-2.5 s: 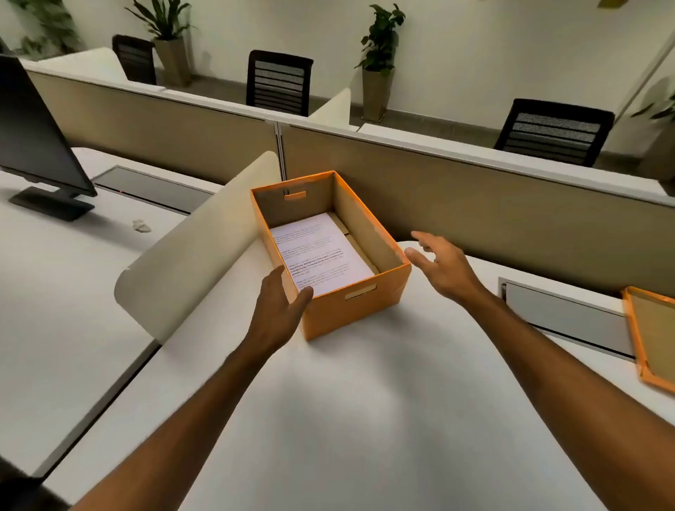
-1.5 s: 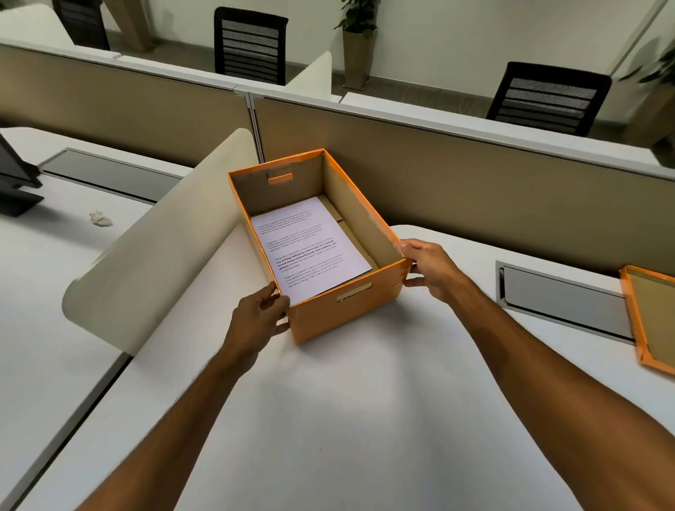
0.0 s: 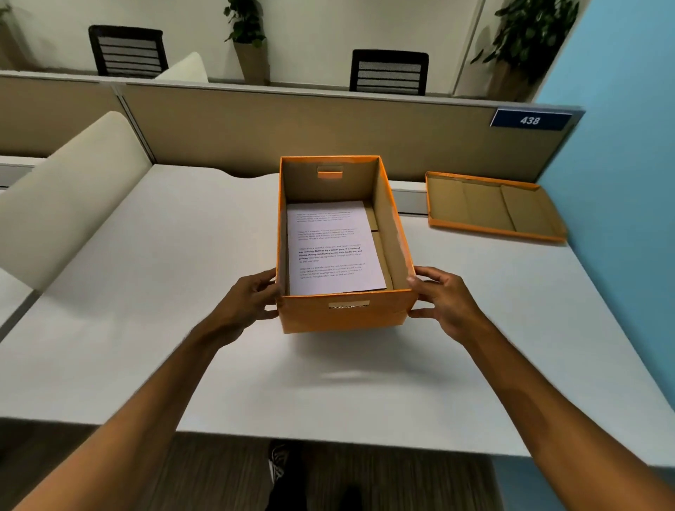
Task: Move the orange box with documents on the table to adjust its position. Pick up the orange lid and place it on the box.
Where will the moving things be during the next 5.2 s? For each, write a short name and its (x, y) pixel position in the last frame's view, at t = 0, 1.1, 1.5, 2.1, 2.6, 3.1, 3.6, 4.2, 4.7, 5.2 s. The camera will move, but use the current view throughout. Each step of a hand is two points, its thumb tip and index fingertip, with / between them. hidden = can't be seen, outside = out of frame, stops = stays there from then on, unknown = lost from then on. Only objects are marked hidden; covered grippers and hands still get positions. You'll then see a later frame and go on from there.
orange cardboard box with documents: (342, 247) (359, 301) (360, 301) (312, 291) stops
orange box lid: (493, 206) (493, 206) (493, 206) (493, 206) (493, 206) (493, 206) (493, 206) (470, 221) (471, 215) (447, 196)
left hand: (283, 285)/(296, 273) (288, 351)/(295, 333) (289, 353)/(286, 325) (317, 337)/(311, 294) (405, 300)/(399, 259) (475, 235)/(463, 212) (462, 217)/(444, 208) (445, 216)/(436, 218) (449, 206)/(440, 204) (456, 189)/(442, 187)
right hand: (409, 279)/(408, 270) (428, 362)/(426, 350) (426, 358)/(428, 349) (443, 338)/(445, 329) (491, 302)/(491, 295) (540, 253)/(537, 248) (550, 238)/(548, 236) (558, 238)/(558, 236) (564, 235)/(567, 228) (549, 233)/(548, 229)

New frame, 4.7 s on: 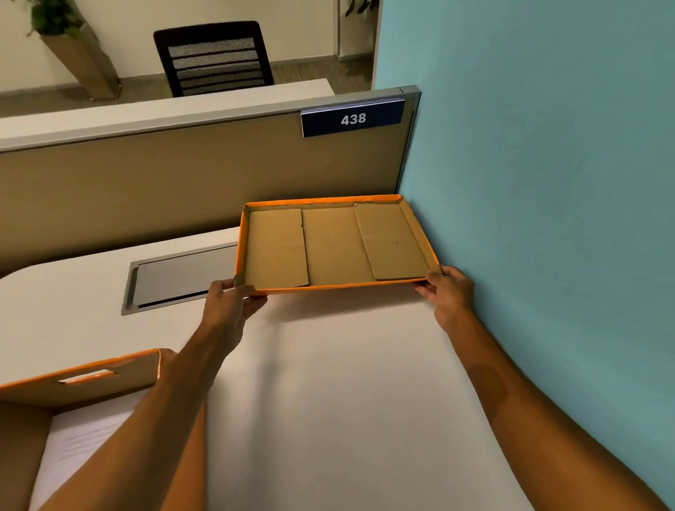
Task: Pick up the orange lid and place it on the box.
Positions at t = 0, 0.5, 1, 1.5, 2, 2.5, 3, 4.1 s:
orange box lid: (334, 244) (277, 250) (191, 330) (78, 439) outside (61, 322) (95, 366) outside
left hand: (254, 290)/(248, 282) (216, 299)/(204, 290) (62, 417)/(51, 378) outside outside outside outside outside
right hand: (426, 280)/(427, 270) (388, 313)/(389, 300) (330, 423)/(360, 394) outside outside outside outside/(266, 463) outside

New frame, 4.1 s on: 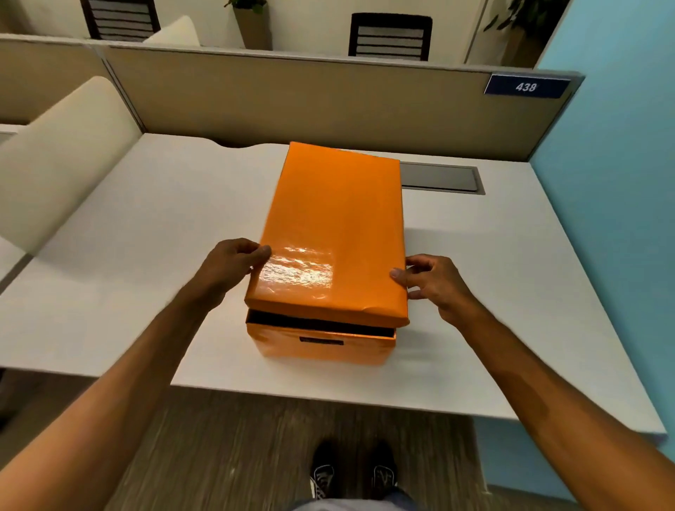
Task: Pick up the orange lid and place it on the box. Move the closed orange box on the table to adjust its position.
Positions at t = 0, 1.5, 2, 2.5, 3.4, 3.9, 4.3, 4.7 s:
orange box lid: (335, 232) (330, 251) (330, 251) (332, 254) (332, 259) (331, 252) stops
left hand: (269, 243)/(269, 250) (264, 275)/(267, 272) (267, 270)/(264, 249) (280, 198)/(282, 207) (285, 185)/(285, 197) (278, 223)/(273, 213) (280, 256)/(267, 233) (283, 262)/(267, 235)
right hand: (390, 269)/(398, 258) (384, 292)/(390, 278) (388, 275)/(397, 262) (395, 207)/(394, 209) (390, 189)/(392, 197) (387, 226)/(396, 218) (382, 255)/(396, 240) (374, 265)/(395, 244)

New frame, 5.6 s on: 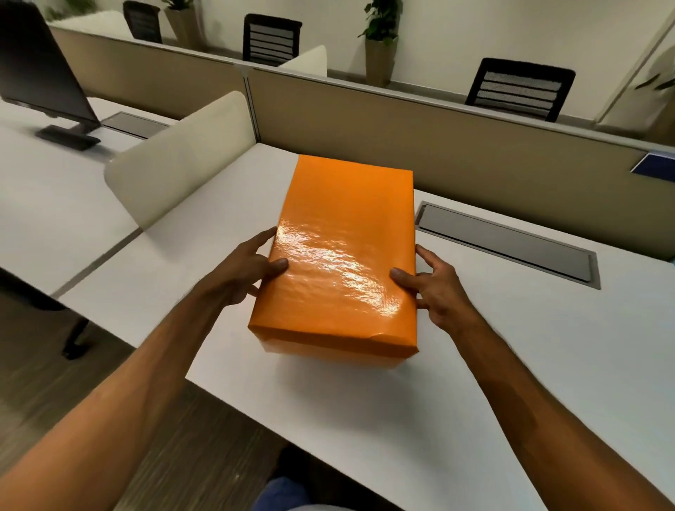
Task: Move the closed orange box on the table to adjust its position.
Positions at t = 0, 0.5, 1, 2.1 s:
orange cardboard box with documents: (332, 355) (266, 282) (226, 221) (222, 192)
orange box lid: (344, 250) (283, 197) (251, 157) (248, 141)
left hand: (287, 258)/(275, 227) (233, 205)/(229, 182) (209, 153)/(208, 148) (212, 134)/(211, 133)
right hand: (388, 266)/(411, 241) (318, 212)/(344, 199) (274, 167)/(303, 162) (265, 146)/(292, 145)

